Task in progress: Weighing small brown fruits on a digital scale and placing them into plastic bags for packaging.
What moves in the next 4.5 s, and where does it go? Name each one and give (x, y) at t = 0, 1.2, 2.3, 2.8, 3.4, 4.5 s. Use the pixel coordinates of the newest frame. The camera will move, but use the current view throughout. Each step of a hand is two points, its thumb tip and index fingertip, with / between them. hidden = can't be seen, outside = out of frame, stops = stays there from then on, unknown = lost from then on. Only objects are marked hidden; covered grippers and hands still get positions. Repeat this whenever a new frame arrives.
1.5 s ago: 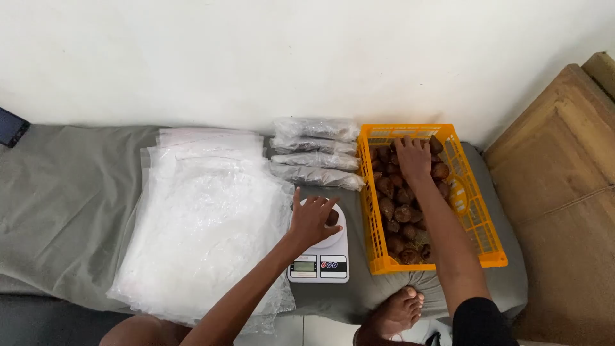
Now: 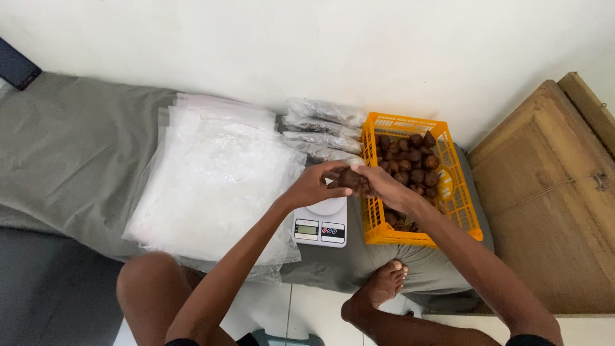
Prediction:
clear plastic bag: (231, 197) (231, 197) (231, 197) (235, 182) (244, 136) (259, 151)
small dark brown fruit: (365, 187) (333, 186) stops
round brown fruit: (350, 179) (324, 201) (320, 197) stops
left hand: (353, 192)/(350, 165) (320, 209)/(320, 190) (248, 207)/(238, 184) (230, 189)/(233, 182) (239, 175)/(240, 175) (246, 169)/(224, 173)
right hand: (351, 164)/(346, 179) (341, 195)/(342, 182) (327, 165)/(329, 156) (293, 155)/(295, 146) (292, 158)/(305, 138) (330, 127)/(330, 131)

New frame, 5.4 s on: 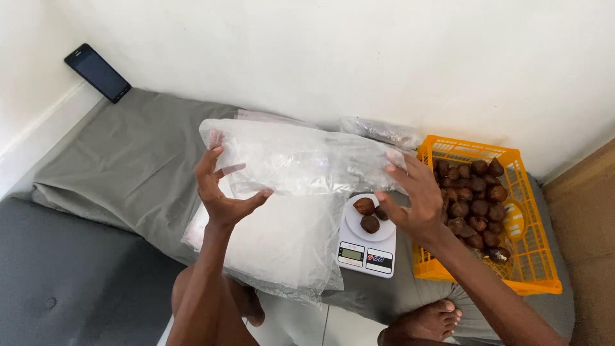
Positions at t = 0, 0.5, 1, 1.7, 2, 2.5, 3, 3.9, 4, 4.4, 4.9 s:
clear plastic bag: (307, 161) (312, 167) (315, 164) (317, 161) (320, 162) (331, 161) (322, 166) (326, 161) (324, 160) (323, 162) (324, 175)
left hand: (274, 193)/(219, 153) (282, 198)/(260, 163) (284, 195)/(268, 160) (298, 183)/(278, 154) (288, 179)/(269, 148) (290, 186)/(285, 157) (268, 168)/(267, 155) (265, 156)/(265, 149) (268, 158)/(270, 150) (268, 157)/(278, 153) (263, 165)/(263, 172)
right hand: (381, 184)/(379, 181) (362, 194)/(373, 181) (363, 187)/(374, 181) (372, 171)/(379, 177) (371, 172)/(377, 172) (393, 164)/(395, 167) (375, 174)/(383, 170) (389, 168)/(392, 153) (383, 172)/(382, 154) (384, 165)/(375, 157) (386, 179)/(386, 184)

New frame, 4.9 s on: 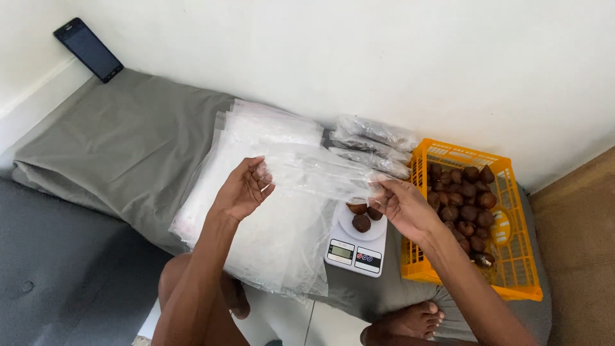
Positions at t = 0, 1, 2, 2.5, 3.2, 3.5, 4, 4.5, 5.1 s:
clear plastic bag: (322, 173) (331, 170) (331, 156) (332, 172) (333, 169) (334, 175) (333, 164) (333, 174) (336, 164)
left hand: (260, 159)/(259, 166) (281, 185)/(264, 174) (269, 156)/(265, 154) (280, 164)/(280, 156) (262, 161)/(268, 163) (260, 162)/(262, 164) (283, 179)/(267, 175) (290, 176)/(279, 165) (281, 168)/(270, 152)
right hand: (383, 181)/(383, 186) (377, 183)/(381, 173) (391, 177)/(400, 170) (388, 173)/(386, 166) (397, 175)/(393, 177) (405, 171)/(403, 173) (376, 180)/(387, 177) (367, 187)/(382, 189) (389, 181)/(401, 177)

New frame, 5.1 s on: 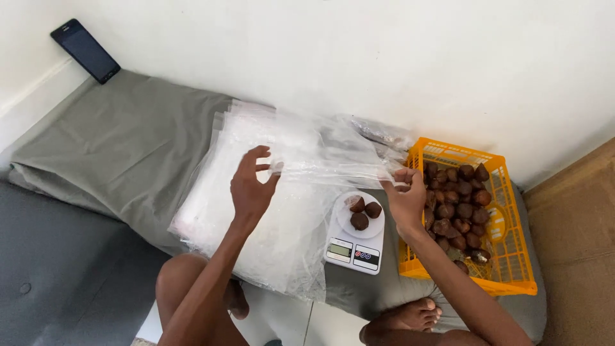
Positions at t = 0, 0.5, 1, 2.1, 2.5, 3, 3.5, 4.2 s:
clear plastic bag: (333, 161) (342, 161) (336, 168) (324, 175) (328, 171) (341, 168) (337, 161) (335, 162)
left hand: (280, 166)/(269, 150) (292, 170)/(286, 153) (290, 161)/(287, 153) (260, 156)/(261, 161) (267, 169)/(258, 167) (289, 174)/(279, 160) (278, 168)/(276, 161) (284, 165)/(291, 158)
right hand: (386, 178)/(398, 175) (391, 174)/(397, 167) (381, 172)/(382, 163) (385, 172)/(380, 171) (369, 185)/(375, 186) (395, 170)/(394, 169) (388, 173)/(401, 168) (386, 167)/(383, 160)

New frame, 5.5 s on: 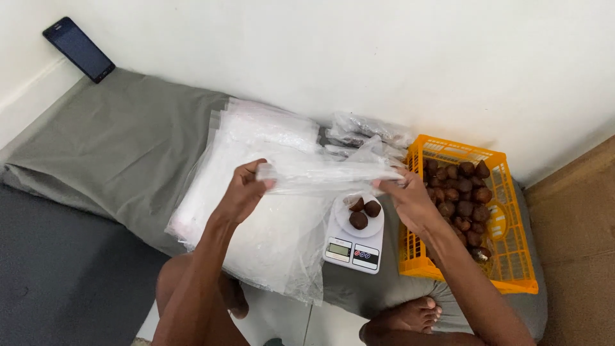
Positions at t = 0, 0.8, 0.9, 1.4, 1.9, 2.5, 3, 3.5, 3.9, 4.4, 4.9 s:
clear plastic bag: (330, 173) (330, 170) (327, 170) (331, 162) (336, 160) (333, 161) (334, 162) (335, 160) (335, 160) (331, 156) (332, 156)
left hand: (271, 183)/(266, 179) (285, 173)/(275, 186) (286, 174)/(272, 177) (268, 166)/(264, 161) (275, 167)/(272, 164) (275, 168)/(268, 165) (276, 166)/(272, 159) (281, 169)/(274, 156) (281, 166)/(275, 154) (279, 160)/(278, 152) (280, 161)/(282, 156)
right hand: (376, 184)/(373, 171) (382, 174)/(385, 162) (367, 176)/(385, 164) (388, 175)/(399, 170) (397, 169)/(398, 161) (390, 167)/(400, 159) (395, 166)/(397, 161) (398, 163)/(401, 159) (393, 162)/(399, 154) (383, 167)/(383, 160) (384, 162)/(382, 159)

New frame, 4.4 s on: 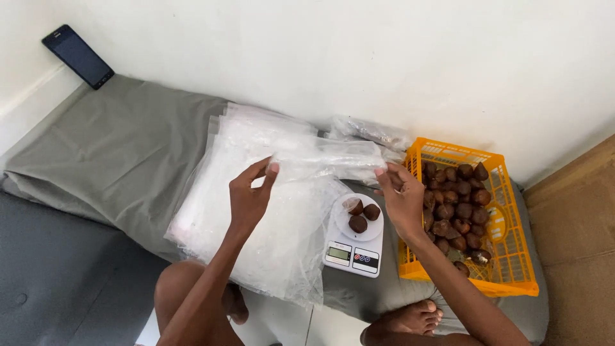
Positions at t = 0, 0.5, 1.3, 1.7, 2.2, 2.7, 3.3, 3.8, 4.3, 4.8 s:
clear plastic bag: (329, 160) (329, 159) (322, 184) (327, 184) (342, 169) (337, 168) (343, 164) (335, 163) (336, 159) (326, 172)
left hand: (276, 165)/(275, 157) (277, 166)/(280, 160) (249, 165)/(247, 176) (272, 189)/(267, 183) (290, 179)/(275, 165) (277, 178)/(277, 165) (283, 174)/(286, 160) (284, 171)/(276, 157) (287, 172)/(280, 157) (276, 165)/(284, 163)
right hand: (380, 170)/(381, 164) (382, 166)/(379, 162) (386, 177)/(383, 177) (371, 190)/(376, 187) (402, 178)/(417, 160) (382, 177)/(396, 151) (399, 173)/(407, 143) (391, 172)/(398, 161) (389, 168)/(393, 160) (379, 172)/(378, 165)

